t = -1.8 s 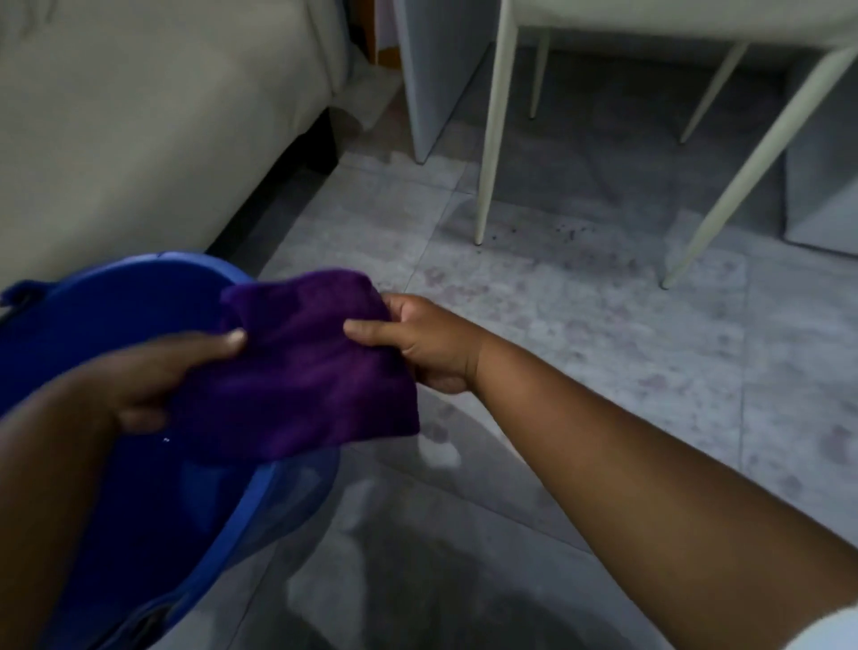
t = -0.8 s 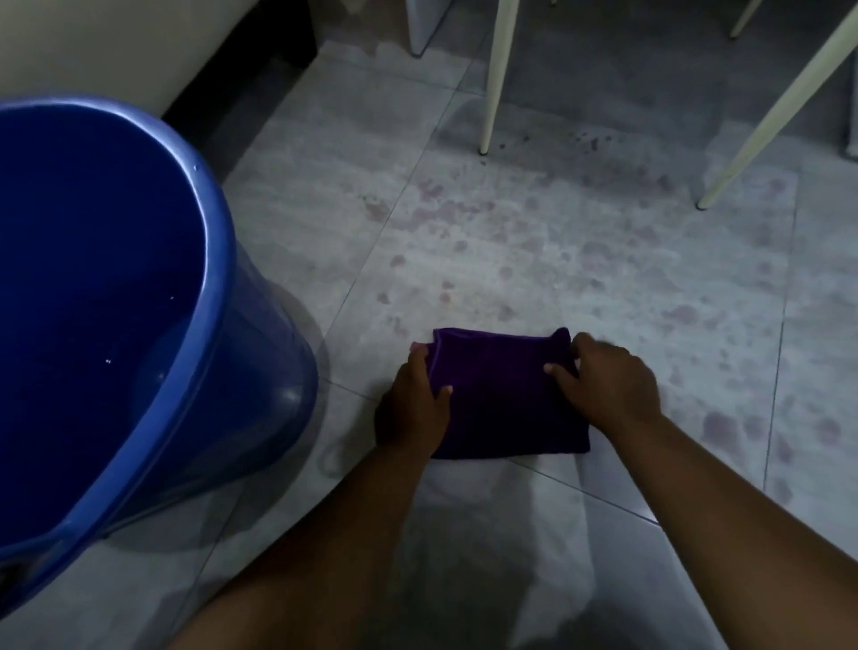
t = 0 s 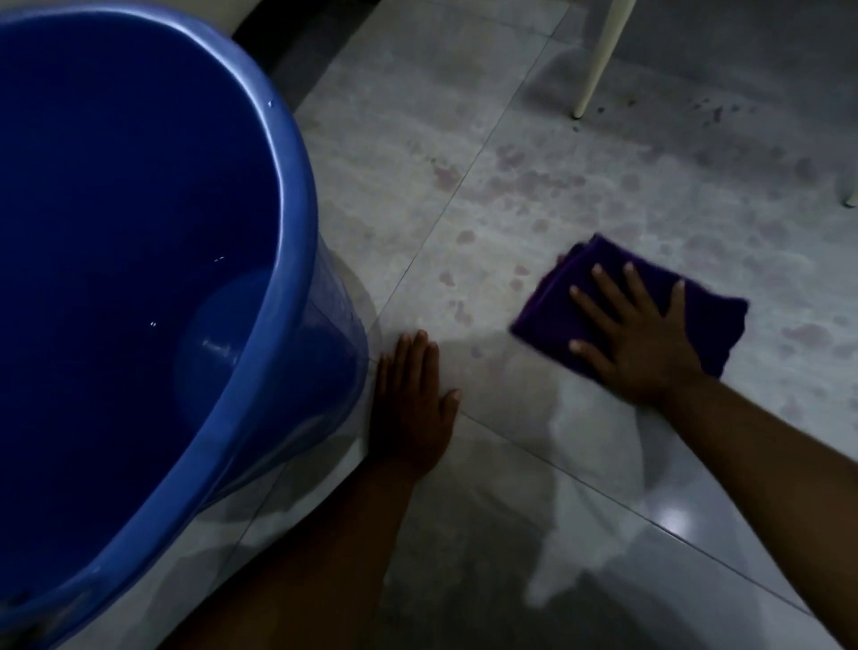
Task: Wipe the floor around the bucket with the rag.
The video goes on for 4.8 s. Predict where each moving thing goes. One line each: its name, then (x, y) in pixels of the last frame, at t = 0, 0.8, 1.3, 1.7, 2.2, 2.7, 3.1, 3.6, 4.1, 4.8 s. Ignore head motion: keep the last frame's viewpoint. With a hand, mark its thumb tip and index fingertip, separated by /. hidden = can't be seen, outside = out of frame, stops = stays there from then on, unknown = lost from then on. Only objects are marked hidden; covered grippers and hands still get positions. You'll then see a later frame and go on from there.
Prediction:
purple rag: (627, 316) (647, 303) (505, 292) (589, 215) (529, 239) (422, 186) (566, 189) (611, 312) (593, 203) (659, 120)
left hand: (454, 387)/(429, 343) (467, 354)/(444, 320) (474, 315)/(446, 279) (465, 312)/(441, 274) (463, 313)/(434, 273) (463, 311)/(434, 274) (465, 313)/(434, 280) (450, 300)/(431, 288) (518, 250)/(499, 221) (527, 242)/(502, 216)
right hand: (574, 340)/(577, 289) (590, 320)/(597, 273) (463, 333)/(449, 289) (542, 226)/(544, 188) (494, 268)/(477, 237) (382, 207)/(375, 175) (526, 206)/(522, 173) (570, 345)/(565, 299) (546, 220)/(552, 178) (605, 131)/(614, 100)

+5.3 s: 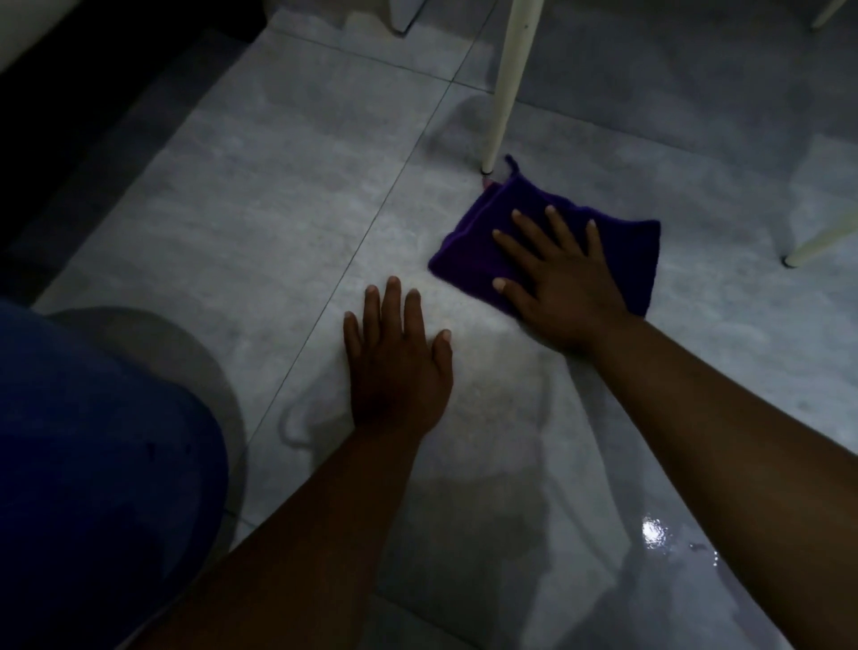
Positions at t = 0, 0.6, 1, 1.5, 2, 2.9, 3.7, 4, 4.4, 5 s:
purple rag: (552, 255) (442, 193) (580, 277) (648, 222) (563, 151) (650, 352) (634, 410) (803, 381) (611, 454) (791, 419)
left hand: (442, 331)/(409, 292) (441, 329)/(405, 293) (442, 330)/(405, 293) (443, 330)/(408, 294) (443, 329)/(405, 293) (439, 331)/(404, 292) (504, 366)/(485, 315) (507, 367)/(484, 315) (500, 365)/(483, 312) (533, 420)/(527, 372)
right hand: (500, 278)/(498, 231) (393, 211)/(407, 162) (531, 293)/(543, 243) (589, 208)/(618, 175) (508, 154)/(521, 119) (594, 375)/(607, 313) (587, 460)/(575, 385) (749, 407)/(741, 338) (548, 506)/(548, 420) (718, 427)/(740, 358)

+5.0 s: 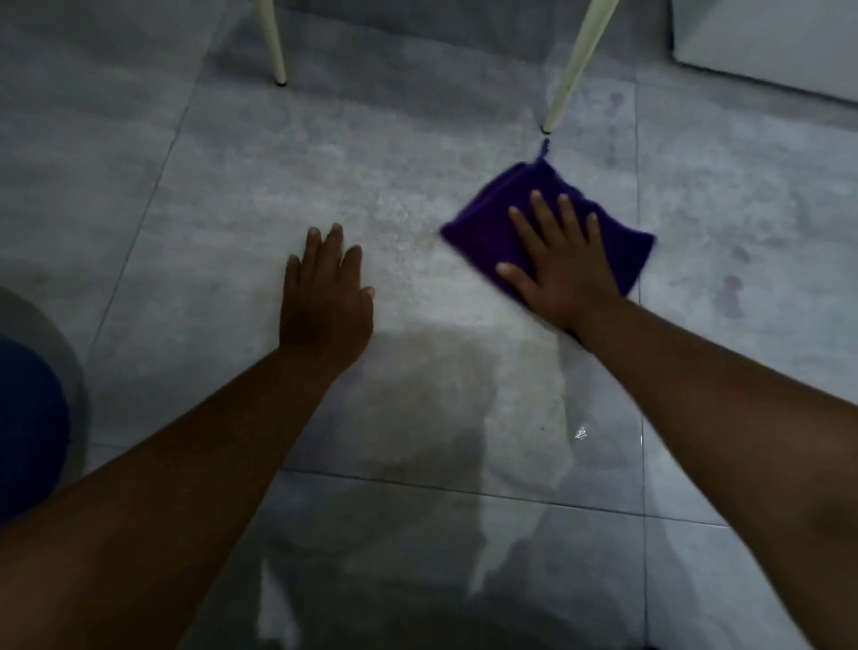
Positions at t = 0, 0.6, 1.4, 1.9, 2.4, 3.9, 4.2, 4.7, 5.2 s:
purple rag: (550, 245) (677, 343) (721, 279) (616, 298) (705, 156) (650, 313) (797, 329) (645, 457) (422, 355)
left hand: (363, 296)/(351, 258) (374, 296)/(354, 256) (480, 242)/(457, 203) (486, 218)/(463, 192) (527, 205)/(511, 158) (520, 210)/(504, 162) (527, 276)/(511, 226) (410, 331)/(397, 283) (340, 328)/(324, 293)
right hand: (501, 264)/(515, 211) (643, 375)/(637, 312) (678, 293)/(683, 247) (584, 337)/(575, 277) (663, 148)/(683, 118) (618, 353)/(612, 293) (746, 324)/(767, 288) (614, 515)/(595, 432) (368, 413)/(370, 340)

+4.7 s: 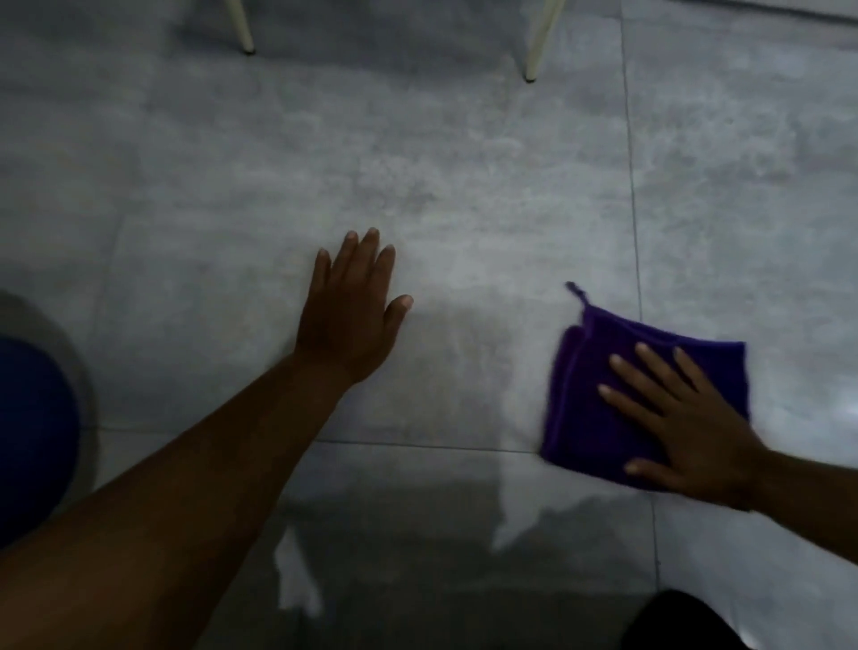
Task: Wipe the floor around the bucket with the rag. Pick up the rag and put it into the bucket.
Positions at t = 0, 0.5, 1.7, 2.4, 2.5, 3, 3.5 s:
purple rag: (646, 402) (416, 320) (341, 379) (351, 335) (317, 278) hidden outside
left hand: (402, 297)/(385, 250) (330, 298)/(312, 266) (268, 359)/(239, 340) (269, 303)/(264, 307) (231, 243)/(227, 250) unknown
right hand: (618, 461)/(595, 384) (367, 381)/(363, 310) (322, 432)/(298, 370) (377, 304)/(407, 282) (356, 225)/(392, 208) unknown

